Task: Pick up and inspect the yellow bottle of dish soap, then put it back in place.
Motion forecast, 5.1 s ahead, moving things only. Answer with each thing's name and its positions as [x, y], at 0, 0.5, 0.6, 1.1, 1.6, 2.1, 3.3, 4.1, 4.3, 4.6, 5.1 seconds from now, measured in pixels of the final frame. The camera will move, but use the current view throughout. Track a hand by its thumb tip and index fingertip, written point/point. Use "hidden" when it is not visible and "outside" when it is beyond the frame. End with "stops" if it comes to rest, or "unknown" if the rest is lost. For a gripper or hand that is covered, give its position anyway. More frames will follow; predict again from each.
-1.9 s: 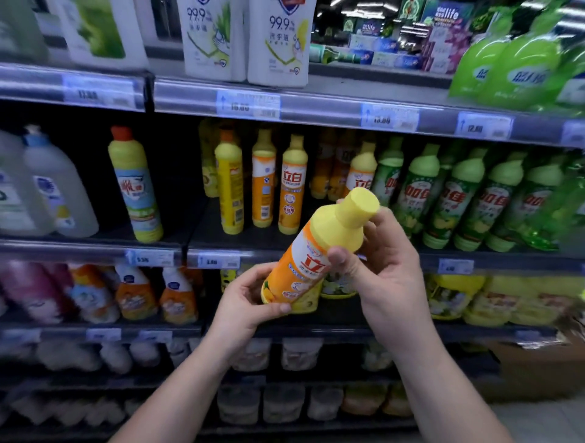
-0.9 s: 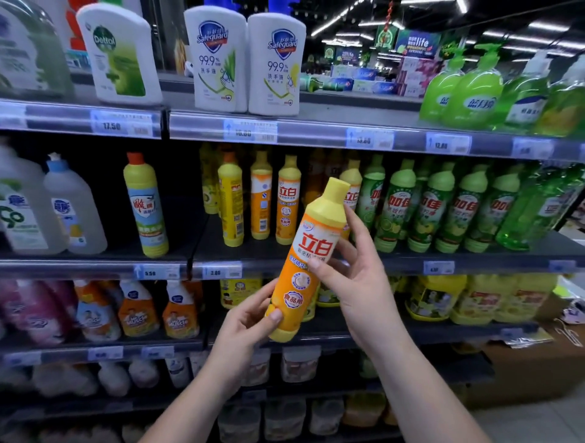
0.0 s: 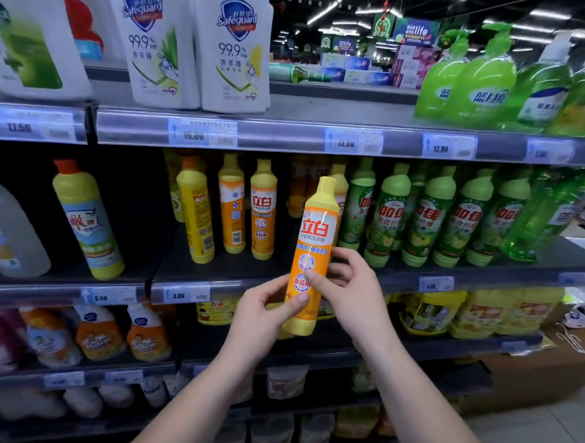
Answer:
yellow dish soap bottle with orange label: [313, 256] [299, 214] [297, 215] [300, 223] [293, 227] [290, 228] [298, 216] [300, 210] stops
yellow dish soap bottle with orange label: [263, 209] [263, 209] [263, 209] [263, 209] [263, 209] [263, 209] [263, 209] [263, 209] [264, 209] [263, 210] [259, 232]
left hand: [313, 292]/[305, 274] [299, 253]/[286, 237] [297, 255]/[286, 239] [297, 244]/[286, 238] [293, 253]/[285, 246] [297, 248]/[286, 247] [297, 255]/[286, 241] [271, 263]/[261, 247] [270, 251]/[252, 236] [275, 239]/[255, 227] [273, 275]/[258, 255]
right hand: [305, 273]/[323, 249] [301, 240]/[302, 219] [299, 243]/[301, 221] [304, 258]/[299, 233] [295, 264]/[289, 246] [294, 262]/[293, 245] [293, 244]/[305, 224] [306, 257]/[307, 247] [297, 256]/[297, 250] [301, 261]/[302, 253] [274, 227]/[277, 221]

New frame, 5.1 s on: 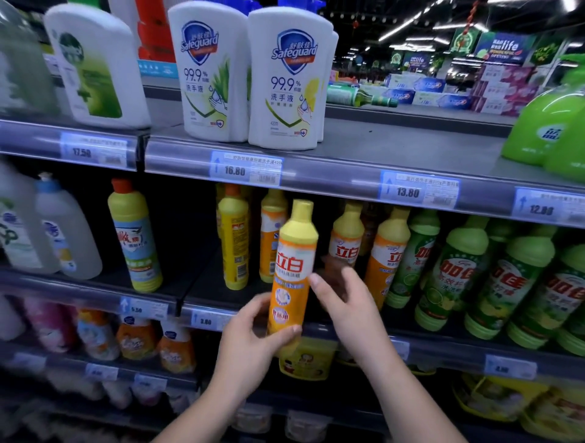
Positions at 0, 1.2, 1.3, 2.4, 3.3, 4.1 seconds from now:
yellow dish soap bottle with orange label: [292, 277] outside outside [210, 381] [301, 248] [297, 241]
left hand: [301, 328]/[288, 300] outside outside [222, 397]/[244, 367] [300, 284]/[292, 260] [274, 278]/[266, 262]
right hand: [309, 276]/[315, 264] [248, 355]/[213, 325] [185, 427]/[200, 335] [226, 342]/[262, 300] [298, 280]/[310, 248] [308, 289]/[310, 278]

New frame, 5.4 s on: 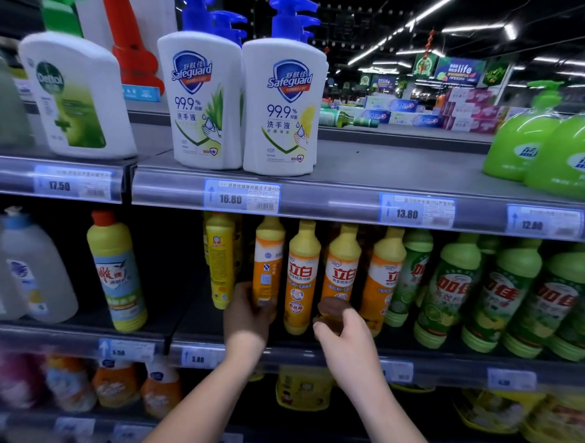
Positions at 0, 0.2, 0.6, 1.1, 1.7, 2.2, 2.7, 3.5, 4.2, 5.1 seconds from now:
yellow dish soap bottle with orange label: [268, 267] [262, 277] [247, 318] [144, 370] [134, 407] [46, 431] outside [55, 402] [222, 296] [251, 268]
left hand: [274, 299]/[260, 286] [263, 316]/[250, 298] [244, 371]/[238, 328] [178, 397]/[183, 348] outside/[145, 375] outside outside outside/[182, 370] [232, 322]/[238, 297] [253, 301]/[245, 275]
right hand: [315, 320]/[320, 301] [310, 308]/[312, 301] [231, 324]/[251, 288] [102, 407]/[149, 332] [223, 335]/[237, 321] [111, 359]/[184, 316] [122, 357]/[177, 322] [78, 366]/[126, 315] [240, 294]/[261, 280] [258, 307]/[263, 278]

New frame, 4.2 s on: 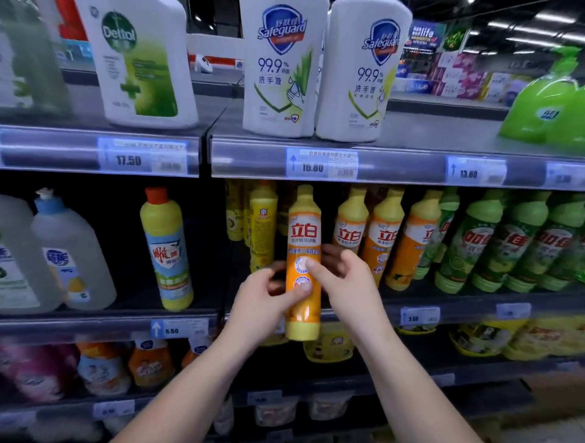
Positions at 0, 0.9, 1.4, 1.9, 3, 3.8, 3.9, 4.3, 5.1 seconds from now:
yellow dish soap bottle with orange label: [303, 263] [307, 238] stops
yellow bottle with orange-red cap and cat logo: [263, 228] [263, 228] [263, 230] [262, 275] [197, 409] [194, 395] [210, 405] [226, 379] [236, 285]
left hand: [312, 285]/[300, 264] [300, 269]/[288, 245] [272, 254]/[263, 238] [262, 299]/[276, 280] outside/[230, 372] [213, 435]/[233, 366] [218, 438]/[243, 386] [209, 350]/[260, 365] [248, 310]/[233, 269]
right hand: [308, 261]/[319, 247] [313, 272]/[312, 246] [313, 275]/[317, 254] [277, 248]/[264, 246] [209, 370]/[215, 312] [177, 440]/[193, 321] [199, 372]/[229, 291] [231, 286]/[234, 312] [245, 293]/[250, 257]

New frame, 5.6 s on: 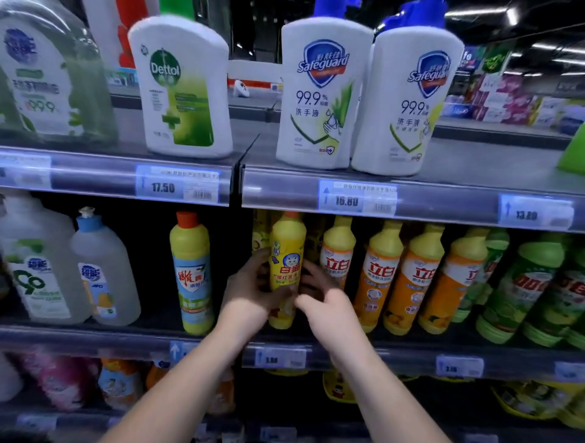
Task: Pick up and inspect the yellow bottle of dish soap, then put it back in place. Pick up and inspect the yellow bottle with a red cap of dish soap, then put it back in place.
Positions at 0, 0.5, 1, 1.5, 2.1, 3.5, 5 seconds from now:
yellow bottle with red cap and blue label: [193, 273] [193, 273] [193, 273] [157, 293] [19, 352] outside [199, 255]
left hand: [292, 291]/[278, 256] [296, 292]/[278, 259] [198, 306]/[168, 279] [153, 312]/[170, 301] [50, 390]/[66, 336] outside/[34, 322] [206, 277]/[193, 238]
right hand: [299, 300]/[300, 264] [296, 302]/[291, 275] [204, 288]/[210, 268] [168, 268]/[184, 268] outside/[27, 312] [22, 345]/[12, 292] [214, 252]/[227, 231]

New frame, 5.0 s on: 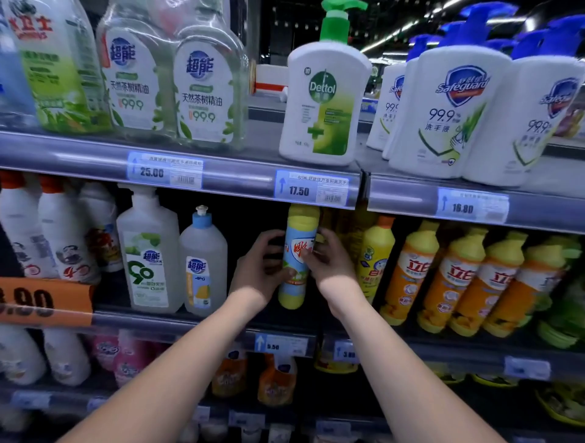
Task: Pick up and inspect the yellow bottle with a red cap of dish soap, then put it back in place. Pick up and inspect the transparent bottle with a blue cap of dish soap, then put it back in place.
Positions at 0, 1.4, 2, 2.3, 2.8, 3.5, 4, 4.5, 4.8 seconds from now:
yellow bottle with red cap and blue label: [298, 254] [181, 254] stops
transparent bottle with blue cap: [204, 262] [212, 265] [164, 347] [157, 373] [132, 377] [129, 366] [131, 354] [142, 345] [146, 328]
left hand: [291, 274]/[285, 237] [163, 308]/[163, 291] [167, 378]/[187, 323] [170, 413]/[188, 338] [172, 412]/[182, 328] [168, 404]/[173, 318] [170, 396]/[176, 315] [131, 344]/[182, 308] [124, 312]/[187, 301]
right hand: [302, 252]/[310, 232] [194, 282]/[215, 257] [153, 340]/[173, 318] [135, 336]/[163, 294] [107, 313]/[136, 277] [102, 310]/[141, 280] [102, 296]/[147, 269] [106, 320]/[156, 288] [109, 310]/[161, 280]

